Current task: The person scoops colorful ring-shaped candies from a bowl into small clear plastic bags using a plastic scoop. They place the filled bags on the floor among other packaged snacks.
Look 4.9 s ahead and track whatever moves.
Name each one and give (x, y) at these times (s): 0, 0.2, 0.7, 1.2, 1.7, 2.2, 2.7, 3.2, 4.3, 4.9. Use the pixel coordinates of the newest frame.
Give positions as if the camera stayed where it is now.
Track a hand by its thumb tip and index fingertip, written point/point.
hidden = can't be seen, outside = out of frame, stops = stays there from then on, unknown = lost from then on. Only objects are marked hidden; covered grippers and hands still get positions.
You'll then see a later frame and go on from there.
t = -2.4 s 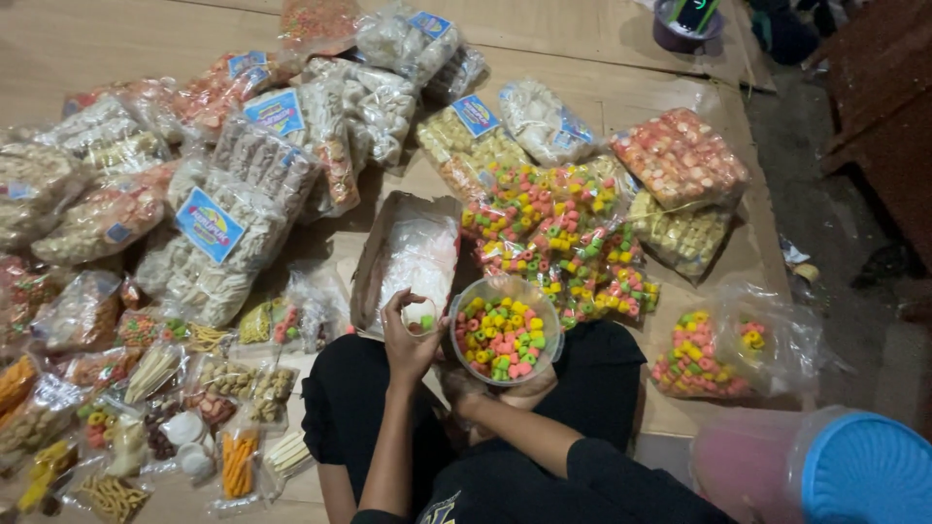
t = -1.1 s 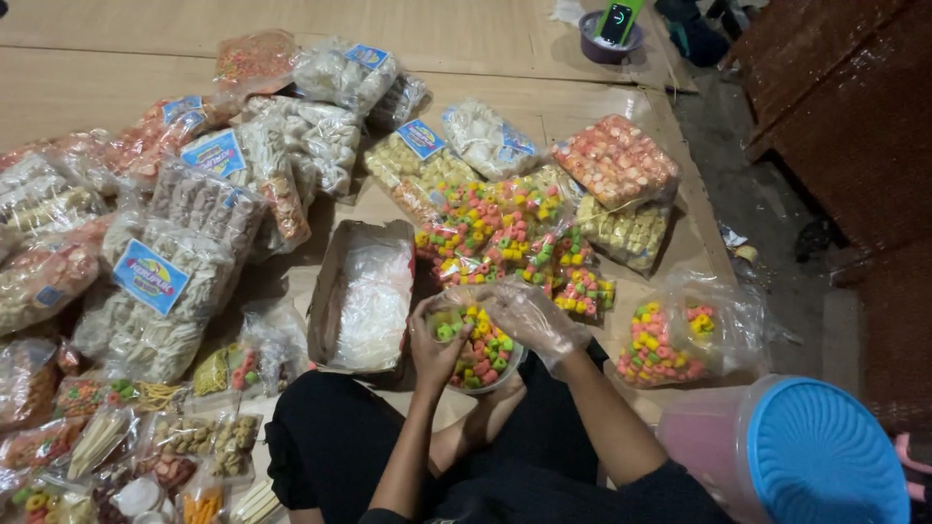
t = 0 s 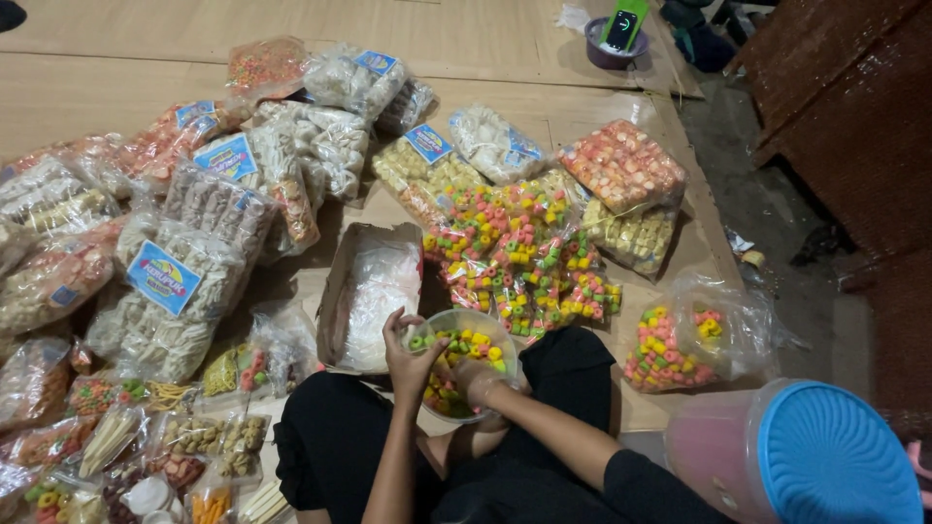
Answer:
small clear plastic candy bag: (425, 345) (422, 346) (461, 350) (464, 352) (456, 348) stops
left hand: (452, 337)/(403, 307) (448, 339)/(408, 318) (477, 360)/(458, 330) (491, 364)/(457, 329) (483, 368)/(440, 310) (480, 354)/(461, 332) (468, 341)/(463, 336) (478, 349)/(462, 325) (470, 354)/(458, 323) (465, 340)/(457, 328)
right hand: (455, 386)/(454, 379) (458, 381)/(460, 378) (480, 367)/(471, 343) (467, 340)/(466, 333) (457, 358)/(462, 352) (472, 344)/(469, 331) (466, 345)/(459, 324) (474, 343)/(466, 328) (470, 327)/(467, 332) (461, 334)/(463, 329)

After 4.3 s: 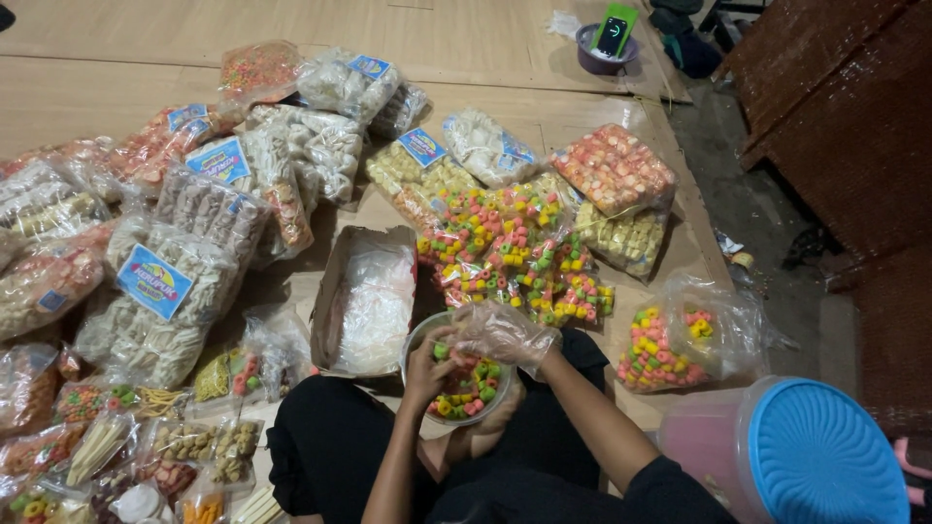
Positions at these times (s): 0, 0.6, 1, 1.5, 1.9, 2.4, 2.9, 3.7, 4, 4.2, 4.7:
left hand: (466, 356)/(453, 325) (461, 341)/(452, 330) (451, 336)/(447, 331) (451, 339)/(449, 336) (444, 336)/(444, 337) stops
right hand: (465, 329)/(462, 333) (456, 336)/(458, 331) (465, 335)/(461, 326) (466, 337)/(459, 322) (463, 335)/(459, 323) (451, 337)/(451, 320) (445, 337)/(446, 319) (449, 337)/(449, 321) (449, 335)/(448, 321) (449, 337)/(447, 317) (453, 337)/(455, 328)

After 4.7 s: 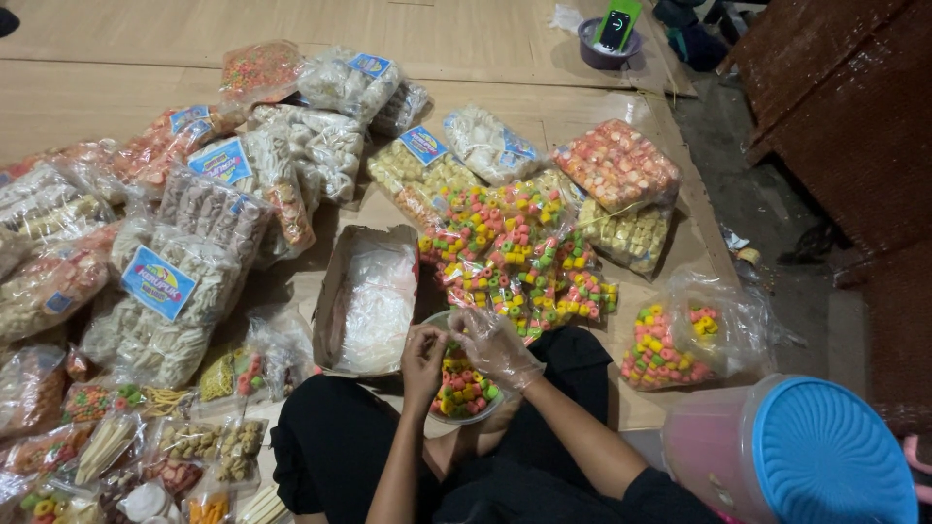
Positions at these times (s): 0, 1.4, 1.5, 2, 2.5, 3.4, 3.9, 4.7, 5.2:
small clear plastic candy bag: (453, 358) (458, 351) (458, 351) (462, 354) (463, 348) (529, 218) stops
left hand: (445, 334)/(445, 335) (446, 339)/(443, 341) (446, 341)/(443, 342) (450, 342)/(445, 341) (447, 347)/(426, 328) (452, 368)/(443, 349) (453, 363)/(445, 357) (392, 334)/(366, 324) (377, 335)/(357, 327)
right hand: (455, 336)/(457, 327) (476, 345)/(488, 344) (475, 345)/(488, 346) (474, 350)/(487, 351) (485, 335)/(490, 329) (541, 230)/(531, 248) (528, 255)/(524, 263) (442, 363)/(450, 325) (444, 359)/(452, 327)

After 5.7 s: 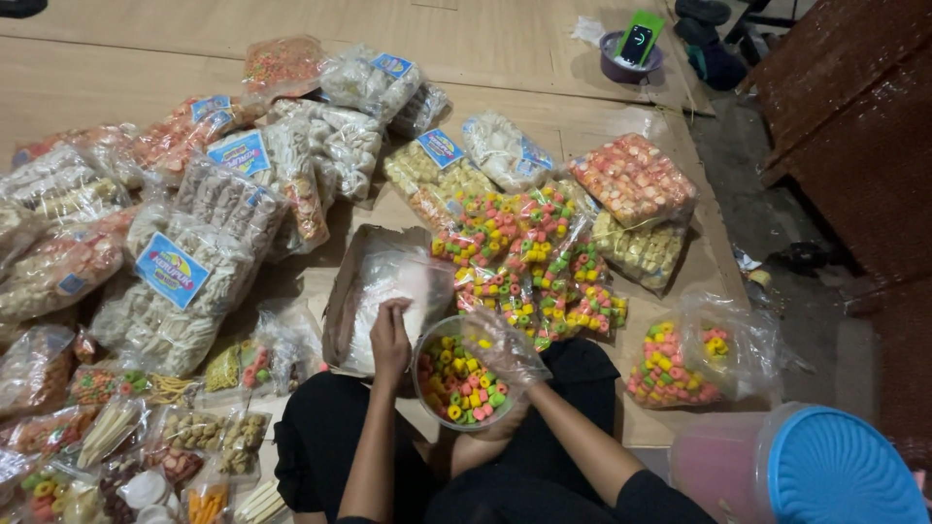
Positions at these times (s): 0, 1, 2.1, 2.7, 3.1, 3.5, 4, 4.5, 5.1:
small clear plastic candy bag: (412, 294) (461, 368) (474, 376) (473, 370) (473, 370) (469, 353) (470, 347) (467, 358) (474, 366)
left hand: (395, 308)/(405, 308) (441, 365)/(446, 343) (478, 406)/(476, 345) (474, 395)/(470, 342) (473, 398)/(473, 341) (456, 374)/(454, 327) (444, 353)/(446, 347) (433, 340)/(432, 339) (493, 403)/(474, 324)
right hand: (461, 343)/(470, 314) (481, 359)/(480, 360) (468, 376)/(471, 361) (484, 367)/(478, 361) (488, 375)/(482, 359) (491, 366)/(485, 345) (512, 364)/(507, 336) (514, 369)/(496, 343) (494, 370)/(481, 345)

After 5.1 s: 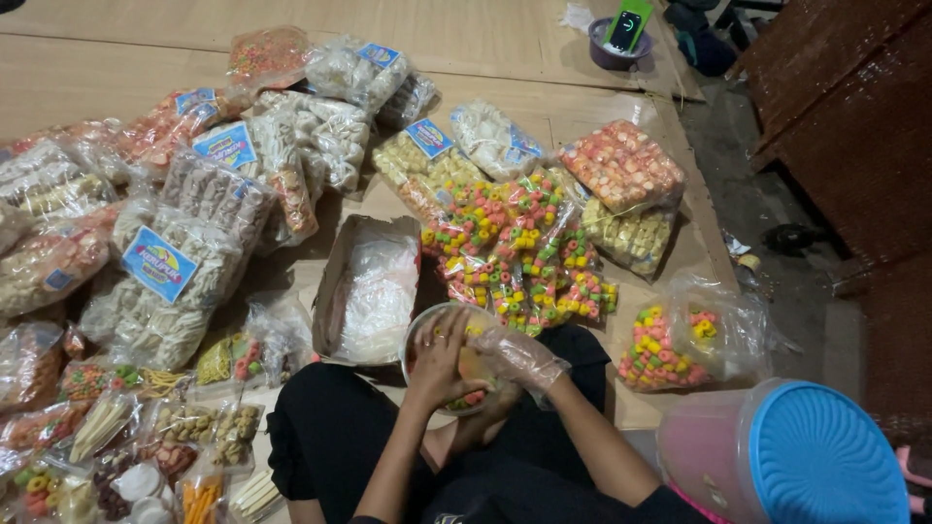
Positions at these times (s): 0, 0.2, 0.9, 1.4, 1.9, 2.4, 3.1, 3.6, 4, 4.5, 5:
small clear plastic candy bag: (469, 354) (464, 353) (431, 339) (428, 341) (428, 341) (428, 342) (427, 341) (428, 342) (434, 343) (467, 345) (467, 344)
left hand: (488, 390)/(468, 312) (483, 380)/(471, 325) (456, 346)/(418, 313) (456, 347)/(415, 315) (455, 348)/(416, 316) (454, 348)/(415, 315) (453, 348)/(415, 315) (454, 350)/(414, 314) (457, 356)/(425, 322) (487, 365)/(460, 320) (486, 361)/(458, 319)
right hand: (489, 357)/(476, 333) (478, 358)/(468, 338) (484, 332)/(475, 312) (484, 387)/(476, 373) (474, 383)/(467, 376) (473, 386)/(465, 384) (467, 406)/(466, 394) (464, 400)/(466, 388) (471, 377)/(469, 369) (472, 331)/(469, 324) (467, 320)/(451, 311)

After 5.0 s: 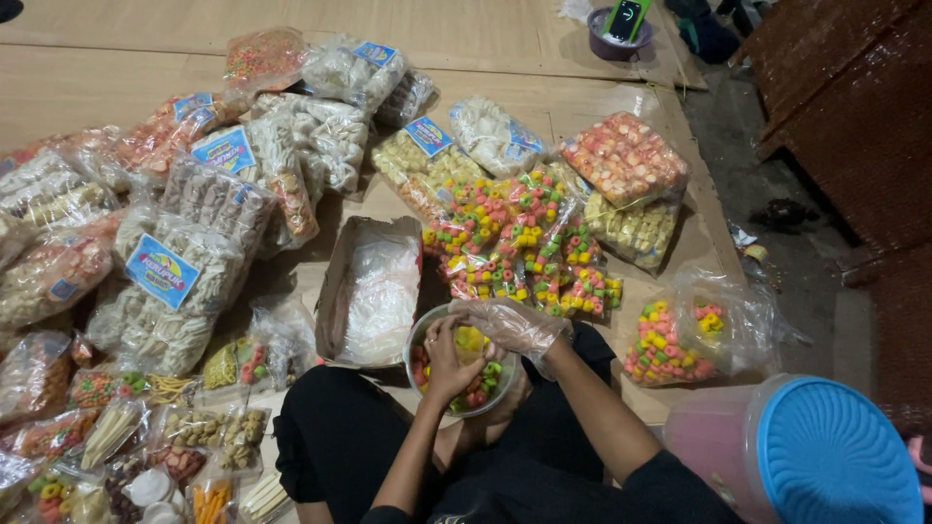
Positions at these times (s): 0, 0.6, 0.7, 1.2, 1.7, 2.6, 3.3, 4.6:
small clear plastic candy bag: (469, 342) (403, 340) (385, 341) (424, 349) (423, 347) (405, 345) (450, 333) (437, 338)
left hand: (489, 358)/(459, 317) (430, 344)/(388, 308) (419, 346)/(372, 308) (447, 368)/(422, 323) (442, 365)/(414, 318) (436, 355)/(395, 318) (479, 343)/(443, 300) (464, 343)/(429, 314)
right hand: (468, 319)/(452, 309) (458, 331)/(457, 324) (449, 369)/(451, 358) (442, 399)/(451, 393) (445, 399)/(447, 390) (452, 376)/(448, 374) (465, 295)/(466, 280) (475, 289)/(469, 302)

